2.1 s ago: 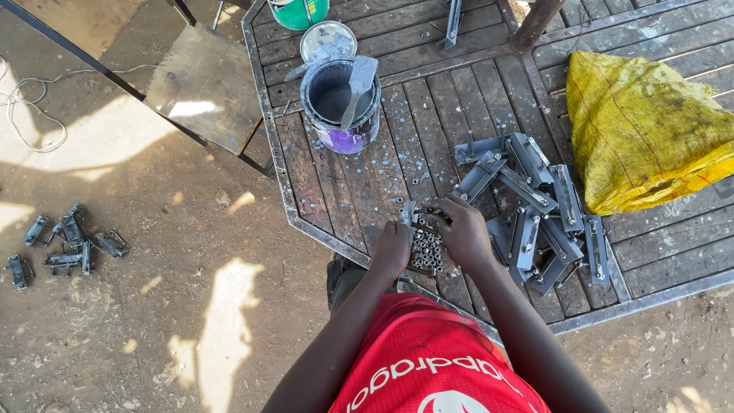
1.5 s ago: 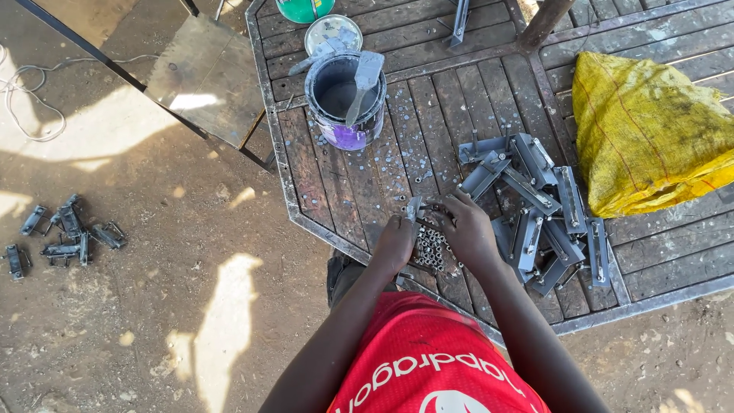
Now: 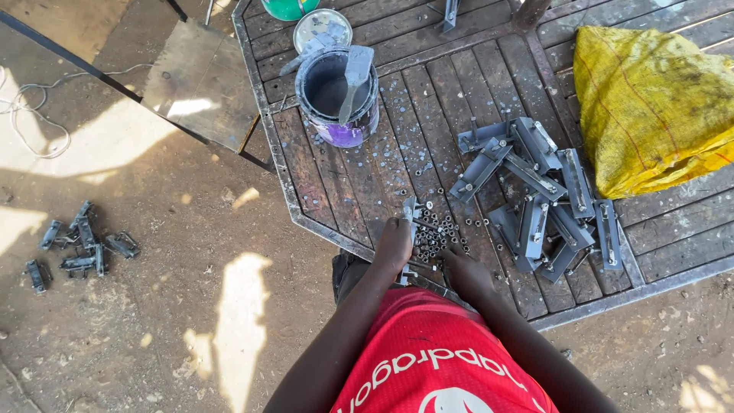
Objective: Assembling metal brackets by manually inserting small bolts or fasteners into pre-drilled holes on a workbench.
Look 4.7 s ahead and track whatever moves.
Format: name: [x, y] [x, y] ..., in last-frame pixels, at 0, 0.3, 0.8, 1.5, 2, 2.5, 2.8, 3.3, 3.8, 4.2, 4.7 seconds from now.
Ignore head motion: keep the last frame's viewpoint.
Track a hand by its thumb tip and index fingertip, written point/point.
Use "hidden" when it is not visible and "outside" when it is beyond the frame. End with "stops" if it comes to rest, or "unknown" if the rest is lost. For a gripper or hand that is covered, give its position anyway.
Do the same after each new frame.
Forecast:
grey metal angle bracket with two bolts: [408, 235] [401, 236] [389, 236] [384, 231] [380, 221] [384, 212] [386, 207] [392, 203] [390, 202] [389, 202] [394, 205]
left hand: [402, 220]/[403, 222] [400, 219]/[400, 226] [376, 217]/[401, 234] [371, 217]/[385, 224] [366, 209]/[372, 217] [371, 197]/[384, 211] [375, 196]/[386, 204] [384, 189]/[391, 200] [377, 183]/[386, 194] [380, 187]/[388, 193] [390, 195]/[397, 196]
right hand: [445, 269]/[438, 260] [445, 266]/[439, 256] [452, 263]/[452, 254] [443, 254]/[441, 237] [418, 259]/[414, 250] [411, 254]/[416, 245] [420, 242]/[423, 240] [415, 249]/[417, 242] [416, 243]/[422, 244] [407, 248]/[423, 216] [420, 234]/[432, 242]

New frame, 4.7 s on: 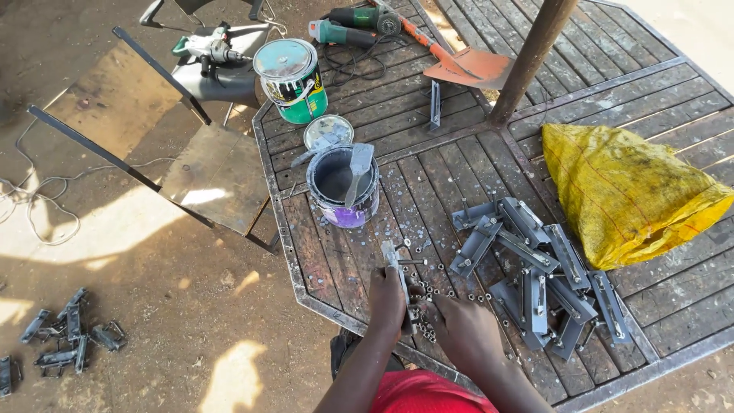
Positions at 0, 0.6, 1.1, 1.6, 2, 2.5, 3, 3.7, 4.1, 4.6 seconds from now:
grey metal angle bracket with two bolts: [397, 281] [405, 279] [414, 271] [496, 205] [499, 196] [510, 179] stops
grey metal angle bracket with two bolts: [435, 106] [435, 106] [435, 106] [435, 106] [435, 106] [433, 100] [430, 129] [397, 278] [382, 289] [381, 301]
left hand: [393, 270]/[400, 271] [398, 263]/[409, 270] [433, 253]/[406, 267] [394, 268]/[390, 273] [404, 270]/[395, 275] [405, 233]/[404, 238] [395, 209]/[398, 208] [369, 256]/[394, 261] [362, 262]/[386, 272] [362, 278]/[390, 287]
right hand: [425, 307]/[437, 316] [430, 302]/[430, 297] [431, 314]/[441, 264] [502, 222]/[512, 197] [502, 203]/[514, 174] [429, 116]/[451, 117] [440, 143]/[436, 144] [447, 297]/[448, 289] [462, 334]/[470, 313] [458, 319]/[464, 312]

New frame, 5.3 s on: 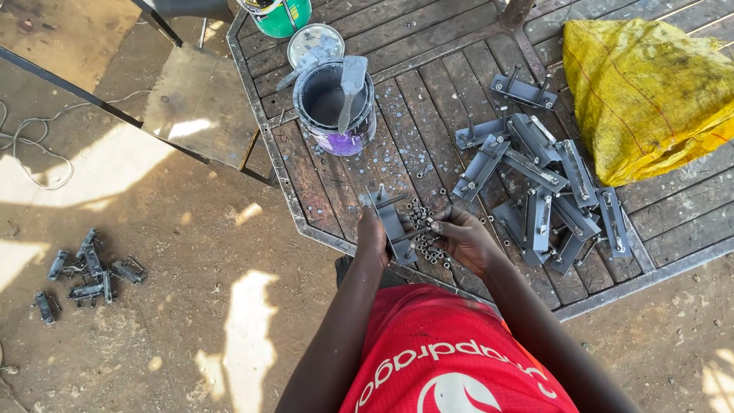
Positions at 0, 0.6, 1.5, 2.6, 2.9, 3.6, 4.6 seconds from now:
grey metal angle bracket with two bolts: [391, 227] [387, 225] [387, 224] [393, 230] [399, 233] [402, 232] [405, 234]
small steel hex nut: [432, 225] [426, 227] [423, 229] [450, 216] [441, 214] [433, 211] [442, 203]
left hand: [362, 211]/[393, 213] [362, 206]/[376, 214] [361, 208]/[374, 212] [371, 209]/[400, 216] [377, 208]/[406, 220] [378, 215]/[399, 224] [391, 207]/[404, 223]
right hand: [436, 225]/[437, 218] [428, 230]/[426, 219] [426, 231]/[423, 228] [450, 218]/[445, 206] [445, 212]/[442, 212] [434, 212]/[439, 210] [445, 199]/[434, 197]

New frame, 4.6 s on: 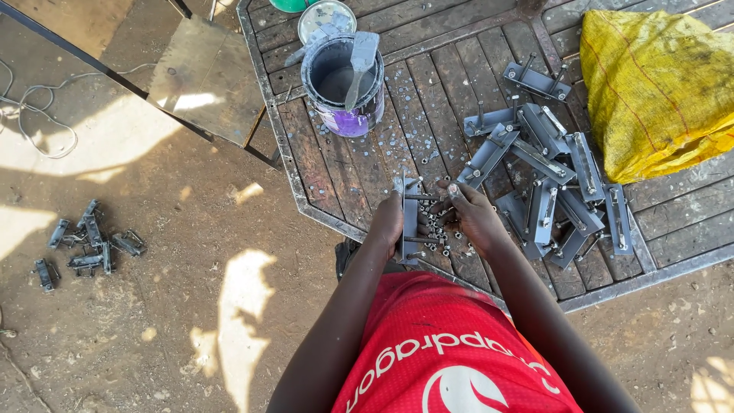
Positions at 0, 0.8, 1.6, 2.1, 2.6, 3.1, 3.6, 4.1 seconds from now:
left hand: [396, 192]/[408, 210] [392, 200]/[404, 212] [402, 195]/[412, 208] [406, 195]/[415, 212] [399, 194]/[408, 213] [411, 190]/[423, 213] [407, 201]/[411, 218] [411, 206]/[416, 225]
right hand: [452, 186]/[440, 184] [441, 199]/[439, 197] [447, 189]/[441, 213] [458, 206]/[459, 216] [436, 252]/[434, 224] [441, 236]/[443, 229] [454, 200]/[452, 194] [442, 199]/[444, 192]

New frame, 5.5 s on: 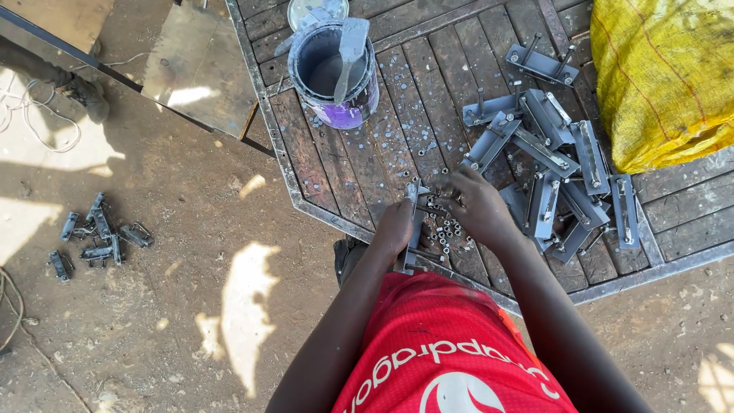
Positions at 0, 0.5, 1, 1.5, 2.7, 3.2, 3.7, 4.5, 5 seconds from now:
grey metal angle bracket with two bolts: [412, 227] [413, 226] [415, 222] [405, 216] [391, 209] stops
left hand: [406, 202]/[416, 217] [409, 202]/[418, 216] [425, 194]/[435, 216] [386, 191]/[407, 203] [369, 196]/[387, 201] stops
right hand: [438, 202]/[441, 181] [455, 185]/[463, 197] [466, 247]/[476, 243] [465, 224]/[460, 214] [422, 236]/[422, 230] [428, 229]/[419, 226] [423, 238]/[428, 230] [426, 236]/[424, 227] [420, 233]/[420, 225]

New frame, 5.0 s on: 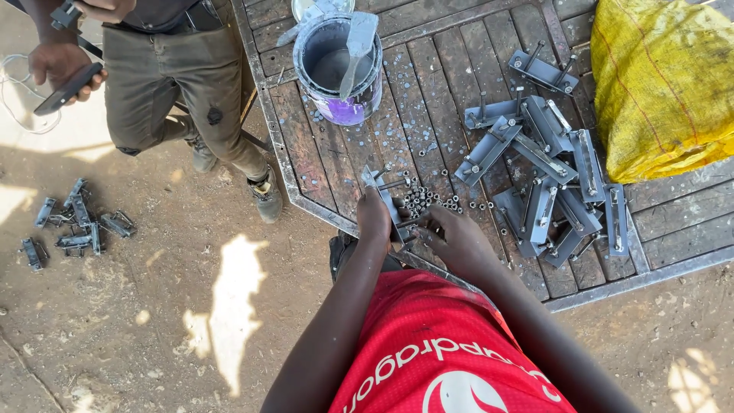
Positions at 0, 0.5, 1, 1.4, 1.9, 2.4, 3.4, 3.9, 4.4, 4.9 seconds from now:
grey metal angle bracket with two bolts: [387, 206] [386, 205] [387, 204] [384, 205] [390, 205] [388, 200] [390, 187] [395, 189] [400, 193] [428, 193]
left hand: [369, 190]/[387, 196] [369, 190]/[391, 196] [365, 196]/[382, 199] [369, 194]/[386, 198] [369, 192]/[383, 197] [370, 187]/[383, 192] [373, 173]/[388, 176] [381, 175]/[395, 178] [376, 184]/[388, 183] [405, 178]/[416, 181]
right hand: [422, 234]/[422, 226] [428, 237]/[427, 231] [429, 239]/[426, 226] [423, 241]/[423, 238] [419, 236]/[429, 241] [428, 240]/[428, 233] [430, 230]/[429, 221] [431, 233]/[432, 229] [439, 240]/[444, 245] [460, 221]/[465, 217]

